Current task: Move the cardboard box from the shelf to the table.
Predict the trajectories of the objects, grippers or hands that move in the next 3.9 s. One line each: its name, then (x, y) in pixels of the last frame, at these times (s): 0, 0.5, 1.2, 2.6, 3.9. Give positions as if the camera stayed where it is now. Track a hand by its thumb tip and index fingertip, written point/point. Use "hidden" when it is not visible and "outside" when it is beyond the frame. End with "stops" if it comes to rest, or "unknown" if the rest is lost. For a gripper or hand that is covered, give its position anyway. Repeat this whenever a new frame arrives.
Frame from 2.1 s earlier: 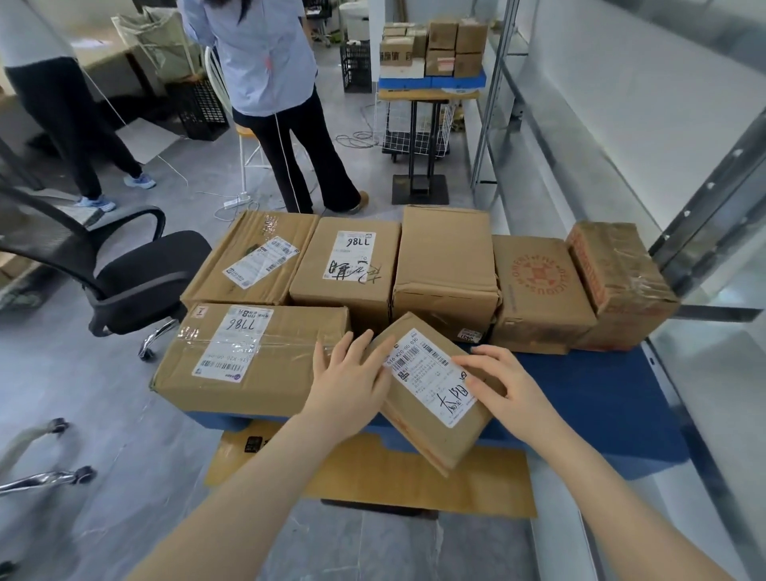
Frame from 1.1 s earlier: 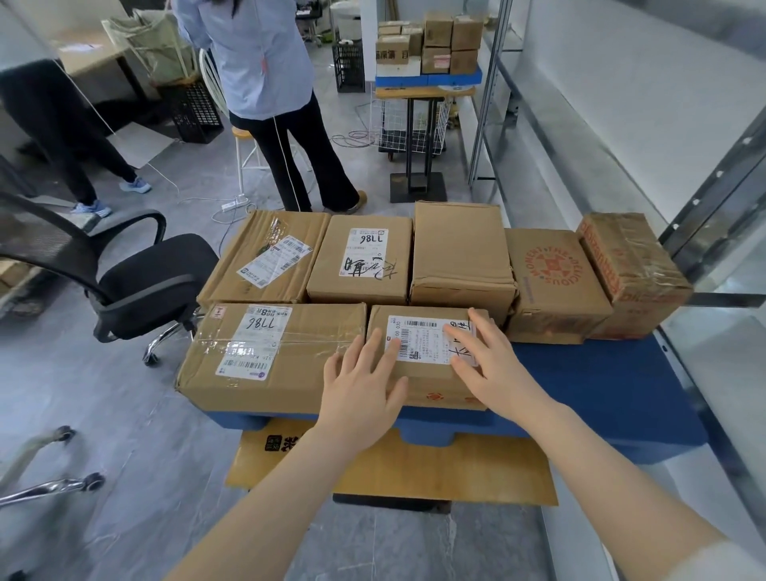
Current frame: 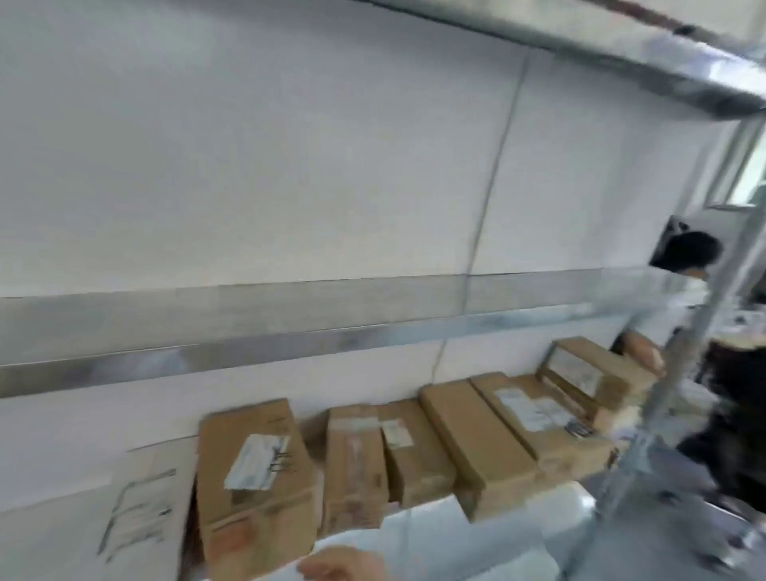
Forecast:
brown box with white side label: (598, 371) (598, 371) (603, 362) hidden outside

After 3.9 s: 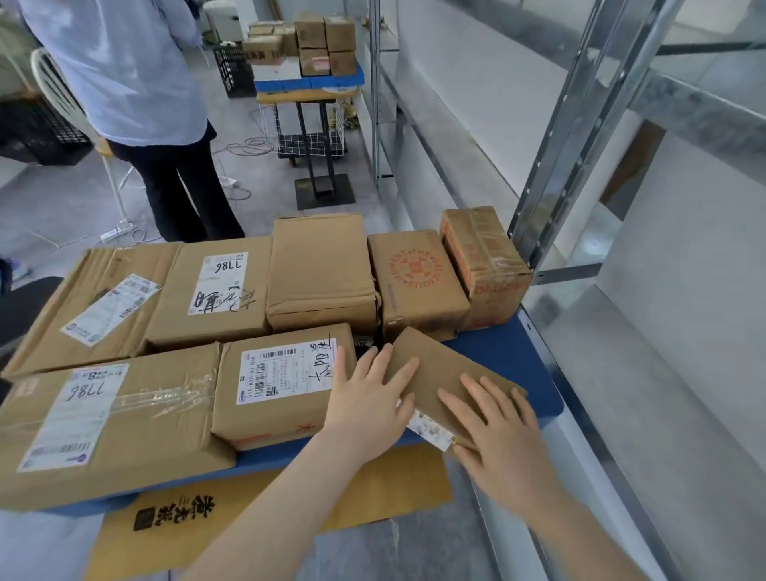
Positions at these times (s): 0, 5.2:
brown box with white side label: (452, 393) (424, 362)
left hand: (412, 388)/(415, 351) outside
right hand: (457, 453)/(444, 394) outside

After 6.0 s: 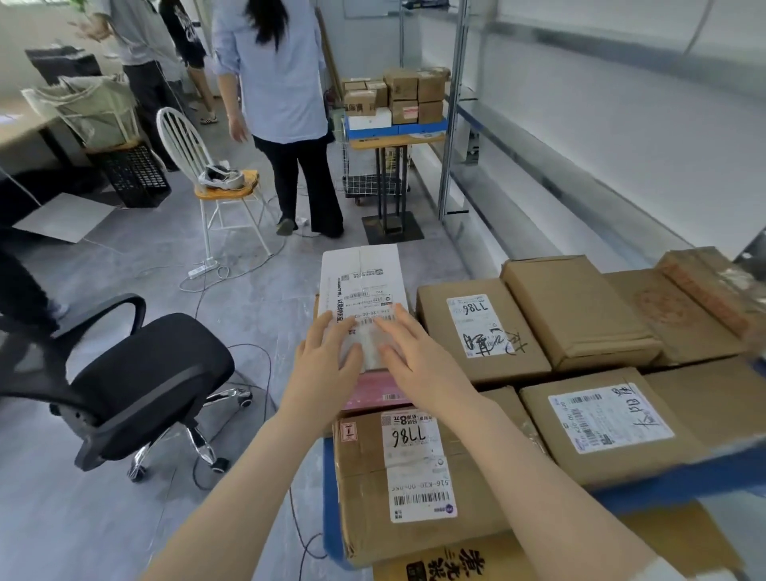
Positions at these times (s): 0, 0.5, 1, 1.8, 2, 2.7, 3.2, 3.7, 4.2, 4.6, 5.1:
tall cardboard box with tilted label and red stamp: hidden hidden hidden hidden outside (586, 275) (482, 289) (465, 291) stops
left hand: (358, 344)/(353, 315) outside unknown
right hand: (380, 341)/(374, 311) outside unknown

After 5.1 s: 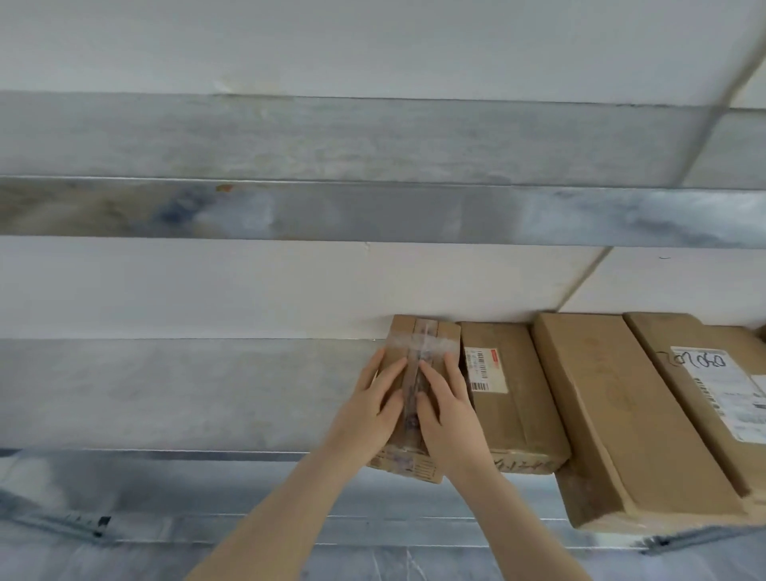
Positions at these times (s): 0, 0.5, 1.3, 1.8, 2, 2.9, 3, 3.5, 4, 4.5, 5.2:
narrow cardboard box with clear tape: (415, 395) (228, 402) hidden hidden hidden hidden hidden hidden hidden hidden hidden
small cardboard box marked 1348: (511, 395) (511, 395) (511, 395) (511, 395) (511, 395) (511, 395) (511, 395) (511, 395) (511, 395) (511, 395) (484, 394)
left hand: (402, 390)/(410, 358) (173, 430)/(175, 378) unknown
right hand: (420, 390)/(420, 357) (213, 423)/(202, 380) unknown

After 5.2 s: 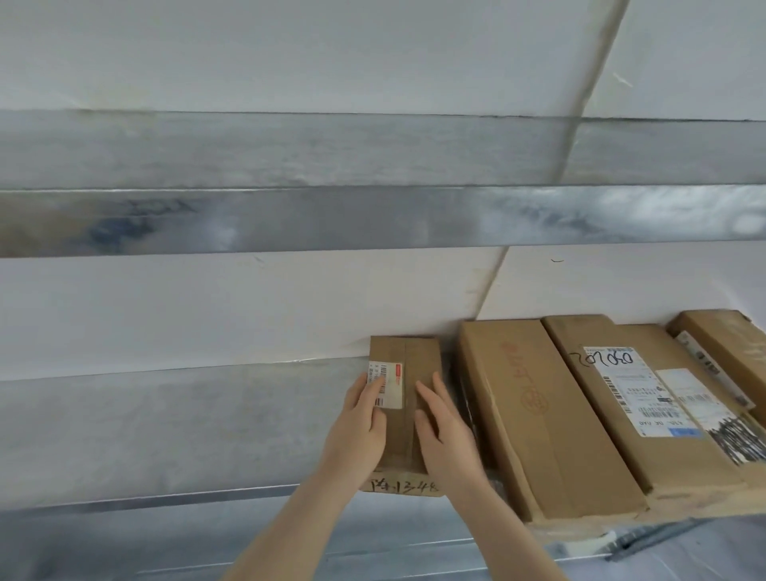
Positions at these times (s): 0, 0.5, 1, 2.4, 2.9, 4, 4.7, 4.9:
small cardboard box marked 1348: (405, 410) (177, 460) hidden hidden hidden hidden hidden hidden
long plain cardboard box: (548, 419) (548, 419) (548, 419) (548, 419) (548, 419) (548, 419) (538, 430) (525, 428)
left hand: (377, 402)/(382, 370) (130, 471)/(139, 412) unknown
right hand: (416, 407)/(415, 375) (198, 468)/(179, 421) unknown

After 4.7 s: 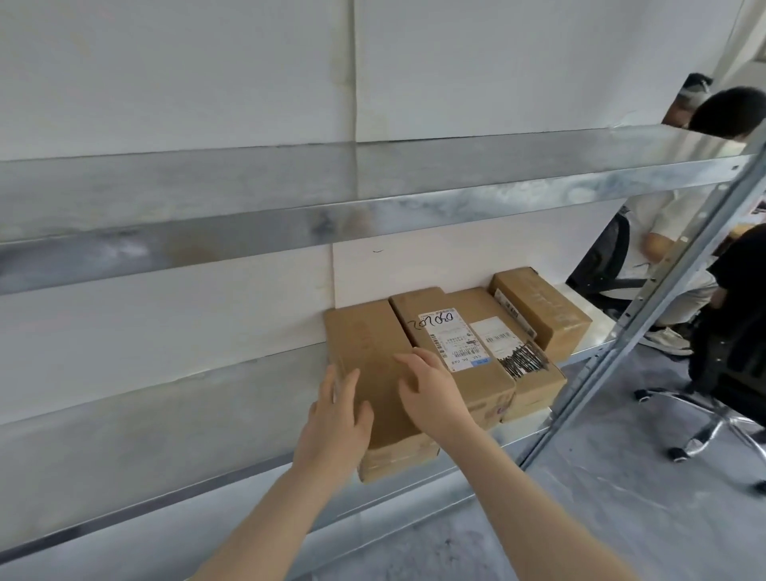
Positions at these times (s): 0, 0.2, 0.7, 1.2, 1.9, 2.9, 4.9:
long plain cardboard box: (377, 386) (370, 386) (297, 415) hidden hidden hidden hidden
left hand: (366, 398)/(355, 364) (363, 381)/(358, 351) (292, 431)/(291, 393) outside unknown
right hand: (404, 379)/(393, 353) (390, 378)/(377, 351) (320, 421)/(310, 384) outside unknown

